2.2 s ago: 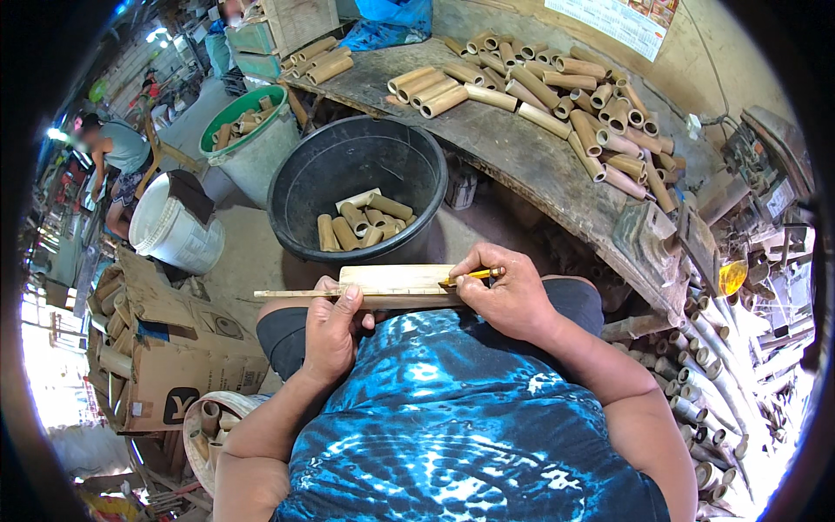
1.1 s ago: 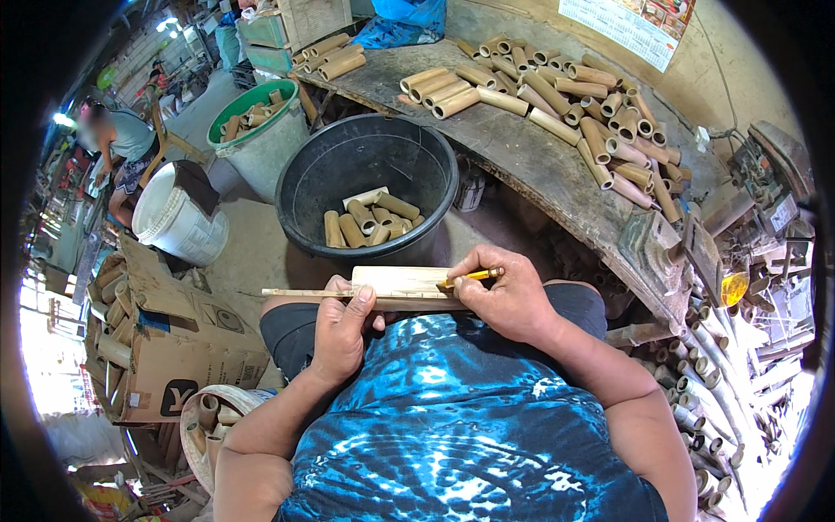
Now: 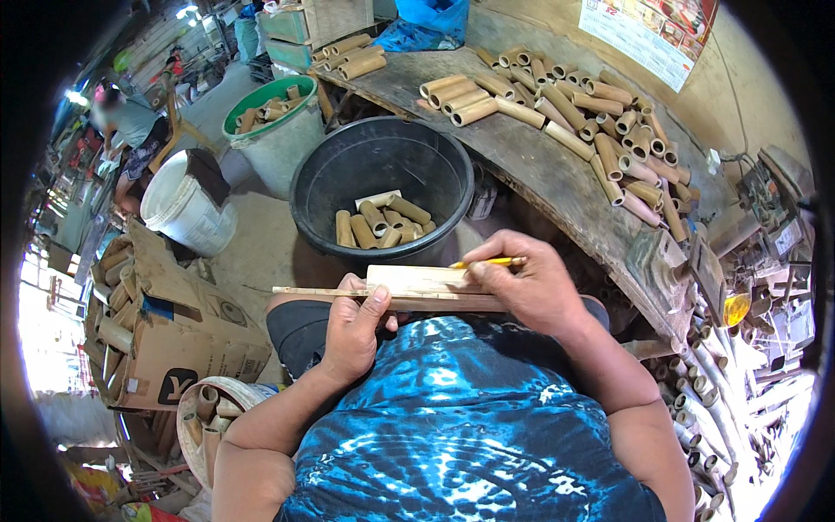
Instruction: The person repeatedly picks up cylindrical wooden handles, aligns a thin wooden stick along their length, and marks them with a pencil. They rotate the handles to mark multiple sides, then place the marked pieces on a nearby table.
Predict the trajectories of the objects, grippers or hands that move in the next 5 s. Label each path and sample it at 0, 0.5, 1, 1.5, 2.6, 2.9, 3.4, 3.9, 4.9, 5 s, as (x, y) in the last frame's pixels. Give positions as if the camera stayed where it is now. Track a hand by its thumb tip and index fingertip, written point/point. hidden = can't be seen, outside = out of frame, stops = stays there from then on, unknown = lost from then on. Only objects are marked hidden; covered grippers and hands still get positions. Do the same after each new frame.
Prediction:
yellow pencil: (488, 262) (459, 282) (460, 284) (447, 279) (532, 243) (523, 254) (529, 255) (524, 255) (539, 249) (539, 249)
thin wooden stick: (365, 292) (364, 294) (366, 296) (364, 297) (358, 292) (361, 287) (384, 277) (380, 267) (385, 257) (385, 257)
bamboo tube handle: (434, 287) (429, 289) (429, 291) (423, 289) (426, 269) (427, 265) (429, 261) (425, 253) (439, 240) (438, 240)
left hand: (380, 287)/(377, 295) (383, 289)/(378, 299) (384, 294)/(378, 299) (384, 291)/(378, 299) (366, 285)/(368, 286) (364, 284)/(364, 286) (369, 273)/(384, 259) (360, 266)/(380, 257) (369, 254)/(387, 239) (369, 254)/(386, 238)
right hand: (472, 274)/(467, 268) (447, 288)/(444, 281) (448, 289)/(447, 283) (435, 286)/(433, 280) (511, 234)/(505, 232) (493, 269)/(499, 244) (500, 252)/(502, 246) (497, 262)/(503, 249) (522, 242)/(519, 241) (522, 242)/(519, 241)

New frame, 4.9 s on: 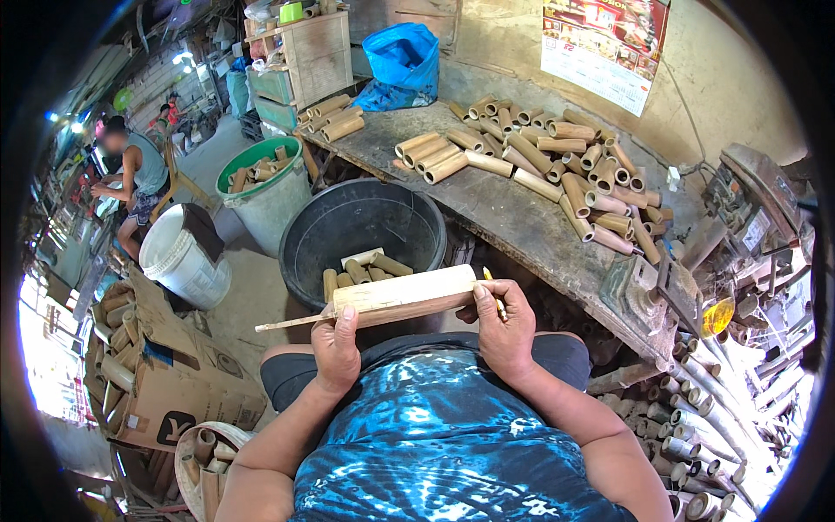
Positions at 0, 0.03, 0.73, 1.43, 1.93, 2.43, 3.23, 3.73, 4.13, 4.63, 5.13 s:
yellow pencil: (496, 295) (496, 295) (520, 287) (483, 316) (516, 316) (452, 331) (455, 337) (417, 337) (419, 339) (455, 306) (484, 302)
thin wooden stick: (359, 312) (359, 312) (356, 316) (349, 325) (347, 330) (344, 345) (347, 347) (337, 348) (337, 350) (336, 348) (339, 329)
bamboo tube handle: (404, 295) (404, 295) (399, 309) (391, 311) (397, 322) (389, 343) (390, 345) (388, 344) (387, 346) (396, 341) (394, 303)
left hand: (345, 310)/(361, 296) (345, 309)/(360, 295) (335, 315)/(351, 301) (327, 325)/(342, 313) (335, 332)/(350, 321) (336, 342)/(357, 338) (341, 344)/(358, 341) (349, 347)/(366, 337) (349, 346)/(368, 338) (342, 346)/(361, 338) (334, 326)/(347, 311)
right hand: (479, 290)/(477, 290) (479, 290)/(477, 290) (504, 290)/(499, 283) (464, 320)/(467, 306) (482, 312)/(478, 293) (441, 337)/(439, 331) (444, 342)/(442, 339) (405, 345)/(405, 337) (404, 346)/(406, 339) (444, 316)/(441, 315) (453, 309)/(452, 303)

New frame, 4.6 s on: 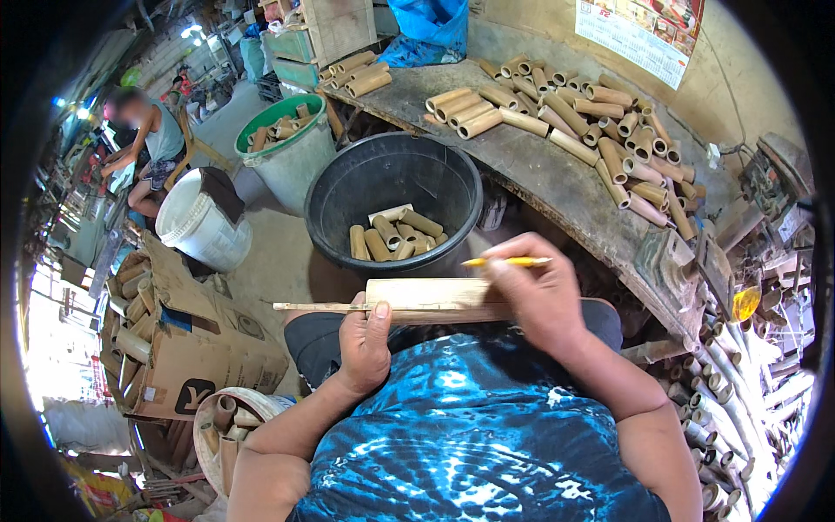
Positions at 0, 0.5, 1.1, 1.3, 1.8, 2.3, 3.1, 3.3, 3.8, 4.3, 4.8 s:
yellow pencil: (506, 262) (532, 261) (553, 257) (560, 255) (569, 257) (574, 255) (587, 259) (546, 279) (517, 290) (516, 295) (478, 284)
thin wooden stick: (372, 307) (376, 285) (398, 265) (401, 266) (416, 250) (421, 242) (409, 258) (402, 294) (398, 298) (397, 302) (382, 303)
bamboo tube handle: (437, 299) (434, 257) (445, 247) (449, 246) (455, 237) (456, 230) (450, 259) (439, 296) (431, 300) stops
left hand: (379, 304)/(398, 295) (371, 282)/(385, 265) (388, 260)/(405, 248) (394, 265)/(407, 244) (396, 247)/(413, 241) (404, 242)/(426, 239) (393, 252)/(411, 254) (387, 286)/(406, 289) (388, 293)/(404, 293) (389, 294)/(404, 298) (396, 299)/(410, 299)
right hand: (495, 273)/(491, 271) (500, 266)/(498, 260) (534, 248)/(524, 249) (541, 248)/(535, 241) (545, 249)/(551, 244) (549, 236)/(547, 226) (614, 227)/(576, 227) (533, 282)/(524, 278) (504, 296)/(505, 293) (501, 302)/(502, 297) (464, 291)/(464, 290)

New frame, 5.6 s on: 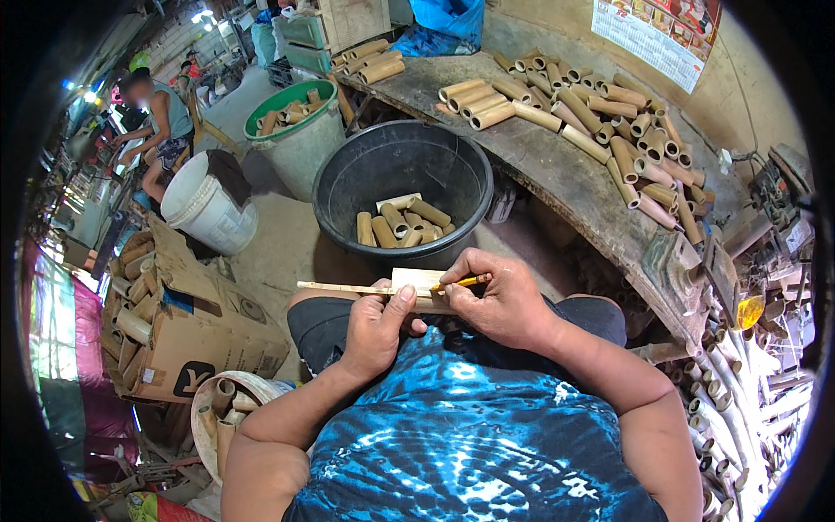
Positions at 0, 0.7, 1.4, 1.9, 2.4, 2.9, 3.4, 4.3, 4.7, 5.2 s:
yellow pencil: (462, 283) (601, 243) (611, 233) (619, 226) (575, 230) hidden hidden hidden hidden (569, 242)
thin wooden stick: (384, 291) (333, 214) (350, 232) (364, 220) (415, 211) (434, 223) (419, 228) (427, 226) (426, 227) (435, 230)
bamboo tube handle: (437, 291) (356, 213) (404, 190) stops
bamboo tube handle: (624, 183) (624, 183) (614, 187) (587, 190) (504, 202) (484, 218) (471, 216) (477, 213) (488, 213) (496, 219)
bamboo tube handle: (586, 144) (586, 144) (586, 144) (586, 144) (586, 144) (586, 144) (575, 201) (616, 203) stops
left hand: (406, 288)/(420, 287) (347, 202)/(356, 207) (360, 226)/(358, 235) (361, 214)/(369, 219) (425, 204)/(443, 207) (414, 219)/(420, 228) (396, 225)/(399, 231) (403, 226)/(406, 232) (413, 223)/(419, 234) (430, 228)/(434, 233)
right hand: (451, 286)/(449, 280) (605, 216)/(599, 218) (620, 204)/(625, 202) (608, 215)/(613, 211) (549, 224)/(553, 210) (543, 226)/(548, 209) (583, 219)/(595, 200) (579, 235)/(596, 221) (560, 233)/(559, 219) (543, 238)/(547, 224)

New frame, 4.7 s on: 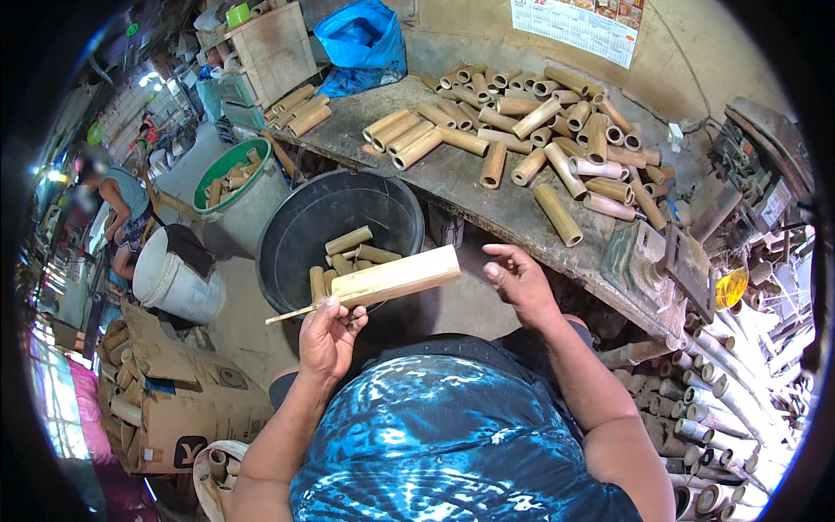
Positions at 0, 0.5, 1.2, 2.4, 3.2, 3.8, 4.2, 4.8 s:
thin wooden stick: (342, 300) (347, 305) (354, 298) (348, 302) (362, 300) (363, 302) (315, 273) (299, 272)
bamboo tube handle: (395, 277) (400, 285) (392, 291) (387, 288) (398, 287) (399, 286) (443, 267) (446, 261)
left hand: (328, 299)/(336, 309) (340, 304)/(346, 307) (329, 297)/(330, 292) (327, 298)/(337, 294) (340, 303)/(361, 298) (335, 302)/(351, 296) (280, 290)/(296, 292) (274, 291)/(287, 289)
right hand: (488, 272)/(487, 255) (460, 289)/(464, 272) (456, 287)/(459, 283) (457, 283)/(460, 283) (446, 303)/(468, 270) (442, 299)/(450, 287) (490, 266)/(477, 266) (486, 269)/(465, 272)

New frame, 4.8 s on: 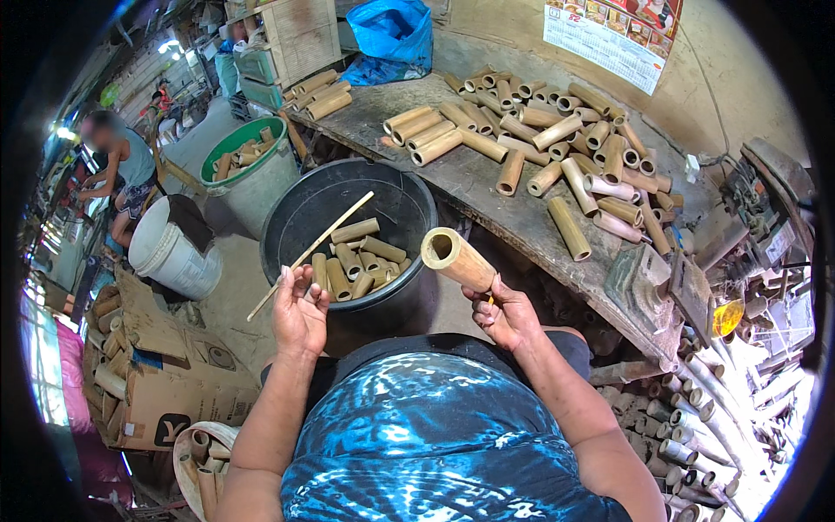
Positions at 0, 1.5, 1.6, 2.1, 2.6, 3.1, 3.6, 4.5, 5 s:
thin wooden stick: (311, 256) (296, 282) (298, 282) (301, 282) (299, 282) (301, 280) stops
bamboo tube handle: (461, 261) (588, 217) stops
left hand: (283, 272)/(297, 271) (310, 275)/(308, 287) (307, 275)/(307, 287) (308, 274)/(307, 287) (309, 274)/(308, 287) (311, 273)/(309, 286) (313, 273)/(311, 287) stops
right hand: (498, 274)/(477, 274) (569, 250)/(590, 250) (571, 239)/(593, 237) (554, 217)/(582, 210) (553, 214)/(580, 205) (564, 234)/(588, 228) (570, 243)/(588, 235) (503, 261)/(508, 262) (509, 269)/(511, 269)

